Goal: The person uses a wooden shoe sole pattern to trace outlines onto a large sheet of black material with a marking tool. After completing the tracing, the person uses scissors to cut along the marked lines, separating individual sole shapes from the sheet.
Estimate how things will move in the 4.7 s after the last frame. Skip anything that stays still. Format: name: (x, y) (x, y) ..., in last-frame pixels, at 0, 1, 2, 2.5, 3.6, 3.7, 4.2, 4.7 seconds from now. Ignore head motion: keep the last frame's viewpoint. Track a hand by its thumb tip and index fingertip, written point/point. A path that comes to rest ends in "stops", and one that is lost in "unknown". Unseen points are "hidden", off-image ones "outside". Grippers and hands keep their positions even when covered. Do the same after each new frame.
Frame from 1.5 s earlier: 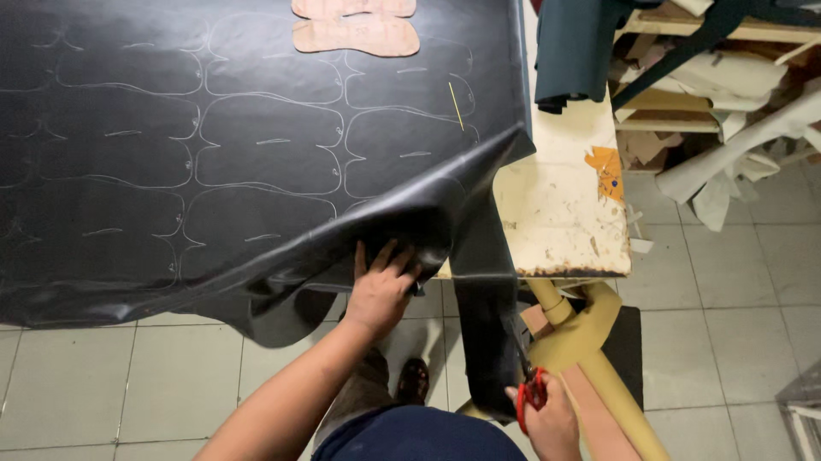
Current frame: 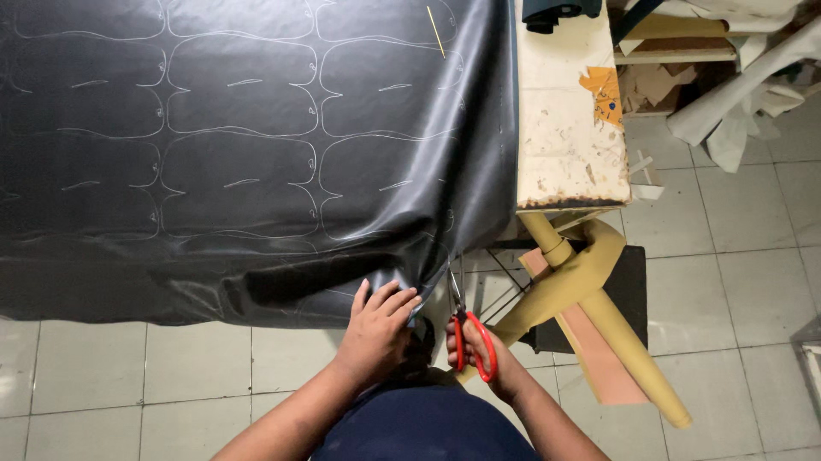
red-handled scissors: (466, 323) (461, 307) (470, 286) (470, 276) (469, 227) (467, 213) (462, 193) (475, 198)
large black material sheet: (257, 160) (258, 163) (252, 158) (246, 153) (240, 127) (240, 123) (235, 87) (210, 54)
left hand: (406, 333)/(417, 297) (411, 336)/(426, 303) (409, 339)/(425, 302) (398, 337)/(418, 307) (378, 320)/(396, 294) (373, 319)/(392, 294) (340, 295)/(358, 285) (278, 172)/(273, 148)
right hand: (469, 322)/(448, 330) (456, 302)/(444, 310) (468, 286)/(457, 294) (472, 278)/(457, 286) (464, 225)/(455, 242) (465, 210)/(454, 228) (460, 188)/(449, 207) (475, 191)/(460, 208)

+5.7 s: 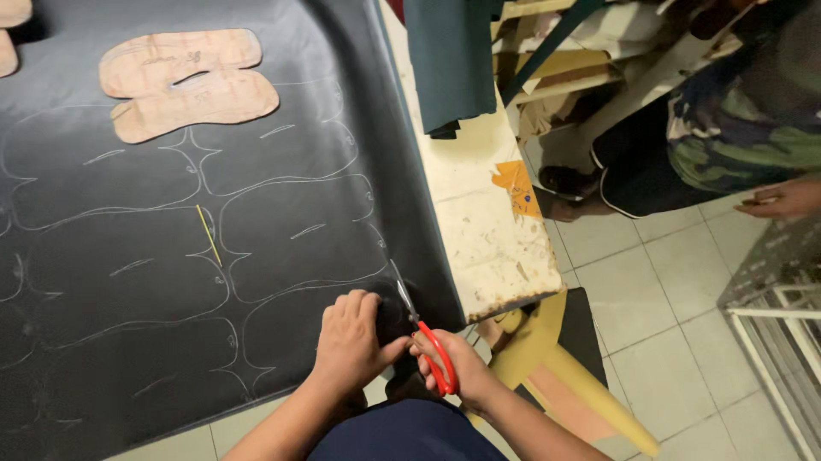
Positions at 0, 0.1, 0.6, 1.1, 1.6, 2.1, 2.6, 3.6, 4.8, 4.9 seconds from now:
red-handled scissors: (425, 336) (421, 331) (413, 327) (414, 324) (405, 308) (406, 286) (403, 264) (390, 221) (370, 161) (371, 163)
large black material sheet: (218, 218) (212, 221) (172, 232) (176, 235) (170, 239) (173, 226) (166, 231) (151, 229) (145, 242) (145, 242)
left hand: (405, 341)/(378, 299) (404, 325)/(376, 298) (393, 308)/(381, 310) (393, 308)/(379, 309) (389, 309)/(379, 308) (390, 307)/(378, 306) (390, 308)/(379, 306) (390, 308)/(384, 301) (290, 301)/(262, 275) (289, 301)/(260, 274)
right hand: (423, 334)/(417, 354) (424, 332)/(416, 349) (412, 328)/(406, 341) (414, 328)/(408, 340) (408, 314)/(403, 324) (407, 290)/(402, 306) (404, 270)/(398, 285) (392, 225)/(386, 238) (379, 167)/(375, 187) (378, 169)/(375, 188)

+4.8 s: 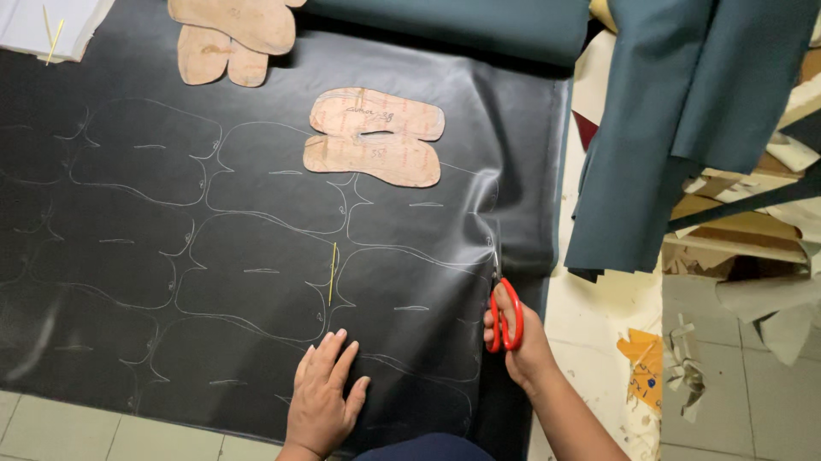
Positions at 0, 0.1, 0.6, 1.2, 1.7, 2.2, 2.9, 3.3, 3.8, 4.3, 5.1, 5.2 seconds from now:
red-handled scissors: (503, 292) (504, 294) (501, 278) (504, 251) (506, 239) (499, 251) (419, 312) (470, 254) (467, 265) stops
large black material sheet: (276, 237) (276, 237) (276, 237) (276, 237) (276, 237) (276, 237) (276, 237) (276, 237) (190, 225) (100, 231) (48, 204) (59, 205)
thin yellow marking pen: (332, 274) (332, 274) (332, 274) (332, 274) (332, 274) (332, 274) (332, 274) (332, 274) (332, 274) (314, 250) (153, 239) (156, 242)
left hand: (366, 380)/(353, 342) (364, 379)/(352, 341) (364, 378)/(353, 341) (363, 379)/(352, 341) (363, 378)/(352, 343) (363, 380)/(351, 343) (296, 411)/(288, 385) outside/(114, 459) (52, 394)/(81, 427) outside outside outside
right hand: (504, 289)/(491, 304) (503, 289)/(491, 304) (500, 274)/(488, 287) (503, 246)/(491, 258) (504, 234)/(496, 254) (493, 251)/(487, 269) (408, 333)/(431, 308) (448, 270)/(485, 264) (282, 295)/(303, 265) (311, 272)/(331, 252) (141, 248)/(161, 222) (145, 252)/(163, 226)

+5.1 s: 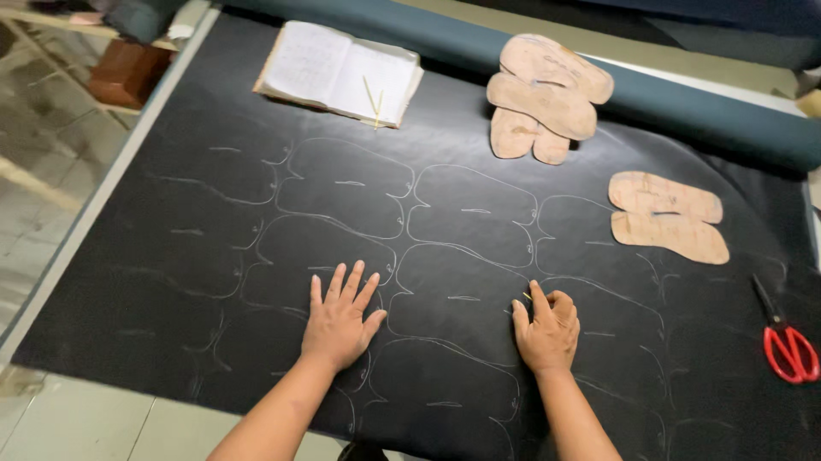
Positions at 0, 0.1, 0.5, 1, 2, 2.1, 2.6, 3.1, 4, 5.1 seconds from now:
red-handled scissors: (784, 336) (784, 336) (784, 336) (784, 336) (784, 330) (779, 335) (727, 331) (582, 220) (608, 160) (608, 160)
large black material sheet: (410, 256) (414, 257) (438, 250) (446, 224) (489, 218) (496, 224) (479, 208) (479, 208) (479, 208) (470, 131)
wooden sole pattern marked 40: (549, 87) (549, 87) (549, 87) (549, 87) (549, 87) (549, 87) (549, 87) (549, 87) (421, 180) (424, 178)
wooden sole pattern marked 37: (530, 136) (530, 136) (530, 136) (530, 136) (530, 136) (530, 136) (530, 136) (530, 136) (457, 227) (461, 230)
long teal material roll: (494, 54) (494, 54) (494, 54) (494, 54) (494, 54) (494, 54) (494, 54) (494, 54) (495, 3) outside
left hand: (384, 312)/(375, 271) (383, 314)/(374, 272) (383, 319)/(374, 278) (382, 318)/(372, 276) (418, 249)/(411, 216) (420, 250)/(413, 217) (413, 257)/(408, 223) (402, 250)/(399, 229) (425, 198)/(417, 199) (432, 205)/(412, 213)
right hand: (514, 304)/(533, 282) (514, 308)/(532, 285) (515, 312)/(531, 290) (515, 310)/(532, 287) (779, 337)/(802, 322) (789, 347)/(799, 336) (734, 339)/(757, 335) (601, 221)/(602, 220) (530, 132)/(541, 109) (587, 227)/(592, 214)

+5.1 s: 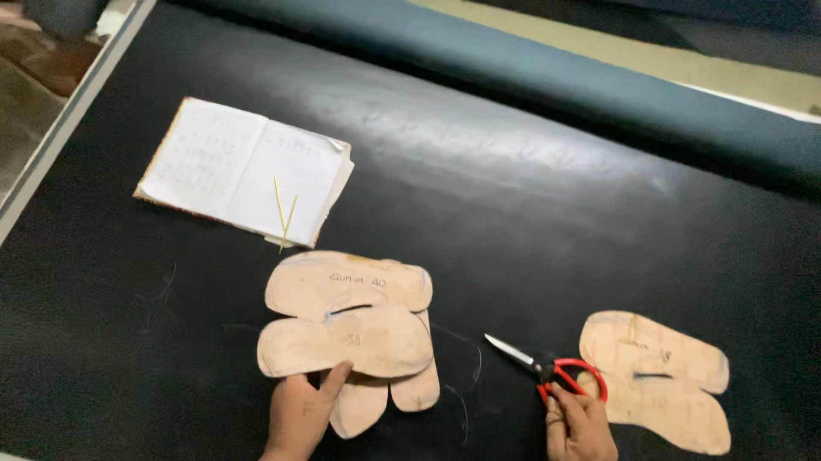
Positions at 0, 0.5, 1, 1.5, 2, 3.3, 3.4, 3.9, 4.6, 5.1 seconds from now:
large black material sheet: (410, 250) (380, 269) (383, 265) (408, 274) (405, 258) stops
wooden sole pattern marked 40: (346, 314) (355, 333) (355, 334) (351, 342) (346, 337) (374, 348) (366, 348) (329, 363) (461, 276) (509, 198)
wooden sole pattern marked 37: (382, 400) (386, 395) (388, 396) (386, 401) (376, 401) (407, 291) (408, 293) (403, 322) (640, 303) (393, 327)
left hand: (344, 369)/(326, 364) (330, 411)/(305, 365) (332, 411)/(305, 362) (332, 416)/(306, 367) (333, 424)/(309, 376) (332, 381)/(332, 370) (331, 380)/(330, 370) (286, 375)/(295, 365) (407, 301)/(417, 285) (296, 334)/(310, 310)
right hand: (550, 397)/(558, 380) (547, 432)/(572, 409) (548, 426)/(573, 405) (548, 437)/(570, 414) (622, 417)/(639, 404) (463, 375)/(466, 360) (456, 379)/(458, 362) (456, 385)/(459, 365) (657, 407)/(651, 395) (423, 396)/(422, 387)

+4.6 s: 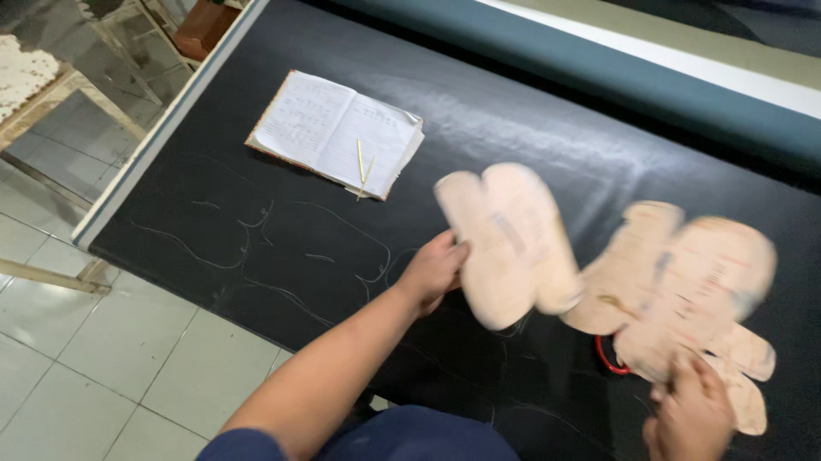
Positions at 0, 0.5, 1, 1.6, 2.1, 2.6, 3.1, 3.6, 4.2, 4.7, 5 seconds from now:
wooden sole pattern marked 40: (508, 243) (559, 180) stops
wooden sole pattern marked 37: (673, 288) (428, 277) (199, 198) (203, 194) (209, 205) (219, 216) (208, 203) (193, 197) (287, 187) stops
open notebook: (336, 134) (336, 134) (336, 134) (330, 134) (335, 111) (352, 78) stops
left hand: (467, 244)/(475, 236) (373, 261)/(381, 250) (175, 195)/(176, 184) (177, 197)/(170, 169) (180, 211)/(172, 181) (183, 223)/(174, 197) (181, 209)/(175, 182) (160, 190)/(167, 170) (216, 182)/(221, 166) (207, 181)/(215, 187) (124, 169)/(153, 181)
right hand: (680, 362)/(676, 355) (467, 338)/(465, 333) (289, 261)/(306, 248) (303, 191)/(319, 181) (318, 153)/(327, 144) (338, 118)/(349, 112) (243, 212)/(260, 211) (239, 233)/(254, 237) (311, 206)/(328, 201) stops

